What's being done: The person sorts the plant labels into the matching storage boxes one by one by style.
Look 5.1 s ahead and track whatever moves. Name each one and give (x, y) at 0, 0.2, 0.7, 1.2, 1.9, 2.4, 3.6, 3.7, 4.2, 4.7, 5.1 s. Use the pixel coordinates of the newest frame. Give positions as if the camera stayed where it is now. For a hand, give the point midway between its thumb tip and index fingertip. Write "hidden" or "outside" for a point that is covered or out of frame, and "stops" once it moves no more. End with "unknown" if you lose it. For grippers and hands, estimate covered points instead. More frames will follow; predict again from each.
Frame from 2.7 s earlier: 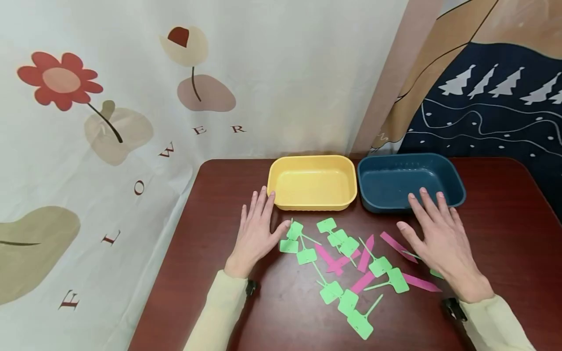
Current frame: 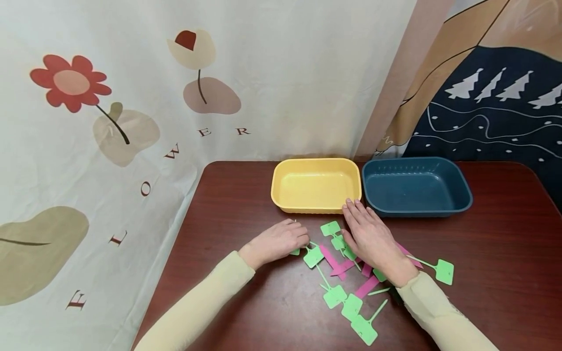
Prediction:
green T-shaped plant label: (313, 256) (313, 252) (306, 221) (313, 197) (318, 192) stops
left hand: (293, 241) (290, 238) (284, 218) (291, 195) (292, 190) (294, 190) (293, 219) (292, 221) (286, 236) (285, 239) (283, 240)

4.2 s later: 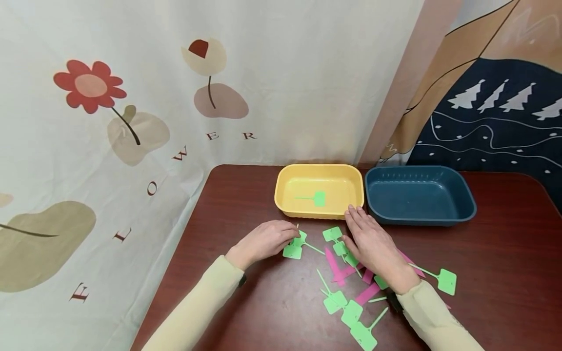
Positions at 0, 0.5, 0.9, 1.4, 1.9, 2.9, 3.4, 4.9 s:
green T-shaped plant label: (292, 252) (292, 252) (293, 253) (299, 255) (305, 242) (319, 201) stops
left hand: (288, 239) (287, 242) (285, 243) (283, 245) (286, 237) (300, 201) (294, 196) (296, 199)

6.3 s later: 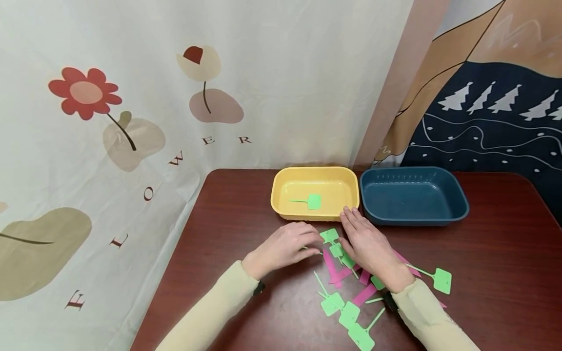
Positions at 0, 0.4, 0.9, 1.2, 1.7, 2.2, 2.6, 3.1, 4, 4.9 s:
green T-shaped plant label: (349, 315) (349, 315) (349, 315) (349, 315) (346, 316) (345, 318) (345, 304) (336, 276) (315, 221) (317, 197)
left hand: (313, 249) (320, 280) (322, 301) (320, 302) (318, 295) (319, 292) (316, 283) (306, 262) (283, 214) (285, 196)

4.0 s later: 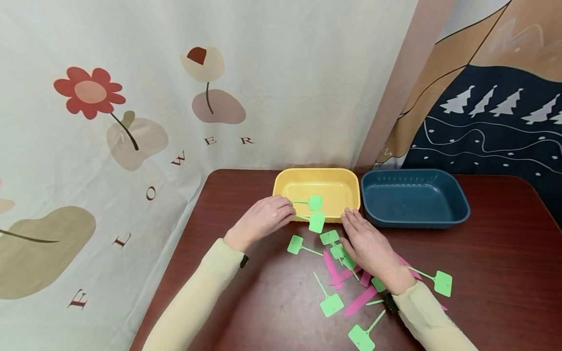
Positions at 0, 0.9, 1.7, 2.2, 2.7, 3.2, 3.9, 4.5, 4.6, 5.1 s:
green T-shaped plant label: (316, 222) (318, 198) (316, 204) stops
left hand: (285, 215) (287, 197) (293, 196) (294, 205) (304, 232) (300, 247) (293, 248) (289, 250) stops
right hand: (335, 229) (334, 229) (335, 228) (365, 217) (397, 220) (392, 224) (359, 225) (339, 225) (337, 226) (331, 230)

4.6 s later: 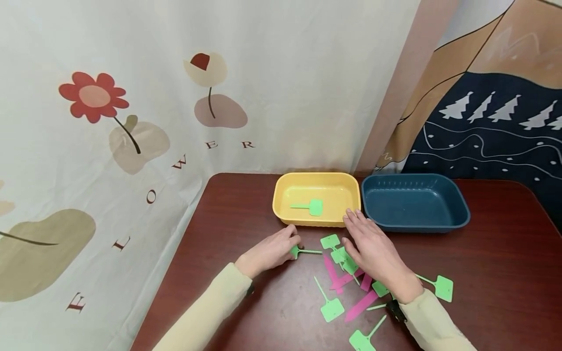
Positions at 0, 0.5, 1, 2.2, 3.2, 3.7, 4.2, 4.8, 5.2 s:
green T-shaped plant label: (295, 252) (291, 246) (292, 228) (306, 203) (308, 201) (305, 203) stops
left hand: (289, 254) (286, 251) (287, 232) (301, 202) (301, 200) (303, 210) (312, 237) (327, 283) (326, 298)

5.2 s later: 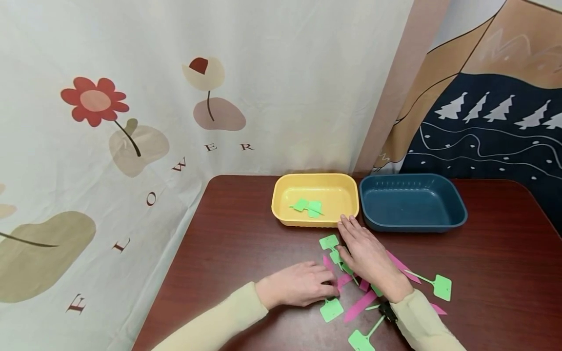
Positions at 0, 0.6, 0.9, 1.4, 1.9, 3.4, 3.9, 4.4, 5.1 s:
green T-shaped plant label: (331, 310) (332, 310) (331, 309) (327, 290) (316, 259) (306, 207) (309, 205) (311, 206) (314, 209)
left hand: (325, 298) (320, 297) (320, 294) (310, 277) (298, 252) (285, 206) (286, 204) (290, 204) (293, 204)

